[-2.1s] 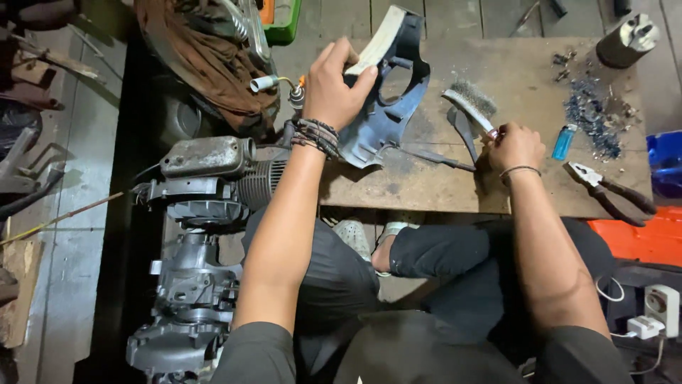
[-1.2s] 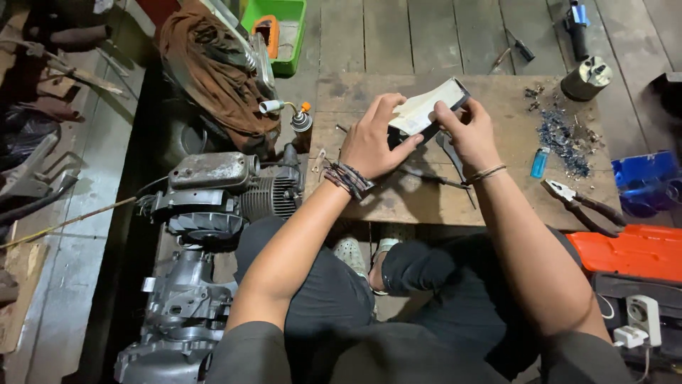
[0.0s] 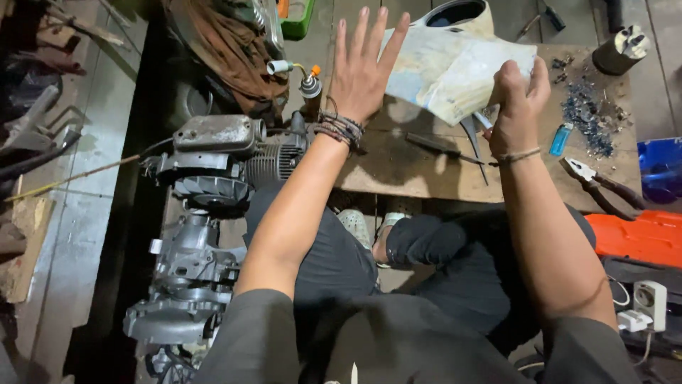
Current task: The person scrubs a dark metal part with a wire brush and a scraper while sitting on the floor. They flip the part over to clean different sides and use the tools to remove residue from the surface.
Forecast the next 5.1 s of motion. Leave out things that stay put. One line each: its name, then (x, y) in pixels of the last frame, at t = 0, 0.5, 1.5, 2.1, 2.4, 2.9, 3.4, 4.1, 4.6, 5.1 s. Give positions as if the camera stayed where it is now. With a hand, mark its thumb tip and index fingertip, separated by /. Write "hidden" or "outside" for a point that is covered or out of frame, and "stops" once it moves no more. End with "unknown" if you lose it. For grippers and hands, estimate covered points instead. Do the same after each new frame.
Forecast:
blue-gray and cream scooter cover: (453, 66) (453, 83) (455, 95) (452, 98) (455, 98) (455, 97) (452, 99) (449, 80) (404, 68) (386, 70)
left hand: (359, 59)/(403, 25) (373, 92)/(409, 53) (382, 105)/(415, 70) (391, 111)/(413, 70) (393, 112)/(411, 72) (394, 102)/(412, 70) (392, 106)/(411, 73) (378, 113)/(406, 72) (385, 78)/(375, 86) (369, 78)/(358, 92)
right hand: (504, 70)/(521, 60) (501, 77)/(507, 75) (500, 86)/(506, 85) (490, 88)/(505, 79) (487, 88)/(503, 79) (488, 89)/(506, 80) (486, 89)/(504, 81) (491, 79)/(514, 52) (455, 150)/(463, 146) (456, 156)/(462, 151)

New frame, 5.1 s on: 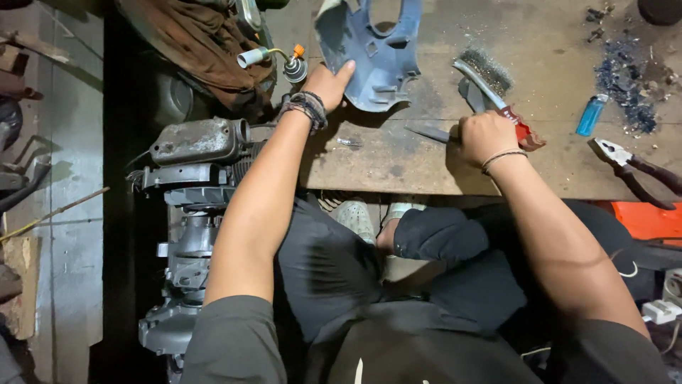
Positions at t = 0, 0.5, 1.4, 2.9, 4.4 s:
blue-gray and cream scooter cover: (373, 48) (388, 62) stops
flat metal file scraper: (435, 134) (450, 112) (425, 116) stops
left hand: (353, 62)/(344, 77) (361, 73)/(356, 86) (363, 77)/(349, 92) stops
right hand: (462, 139)/(470, 132) (466, 125)/(479, 116) (446, 131)/(450, 125) (448, 132)/(451, 126) (453, 134)/(449, 128)

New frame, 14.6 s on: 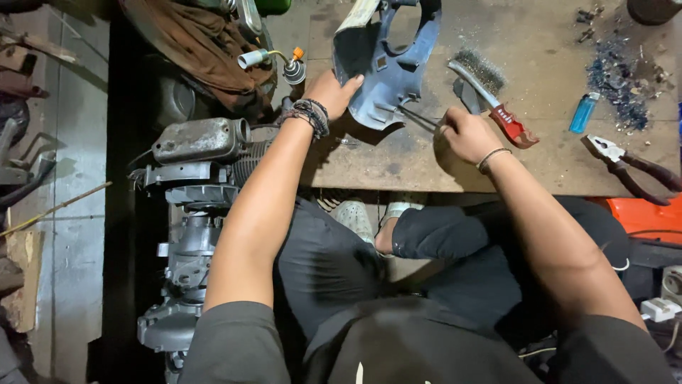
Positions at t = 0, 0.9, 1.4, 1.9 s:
left hand: (362, 78)/(353, 84) (364, 78)/(349, 96) stops

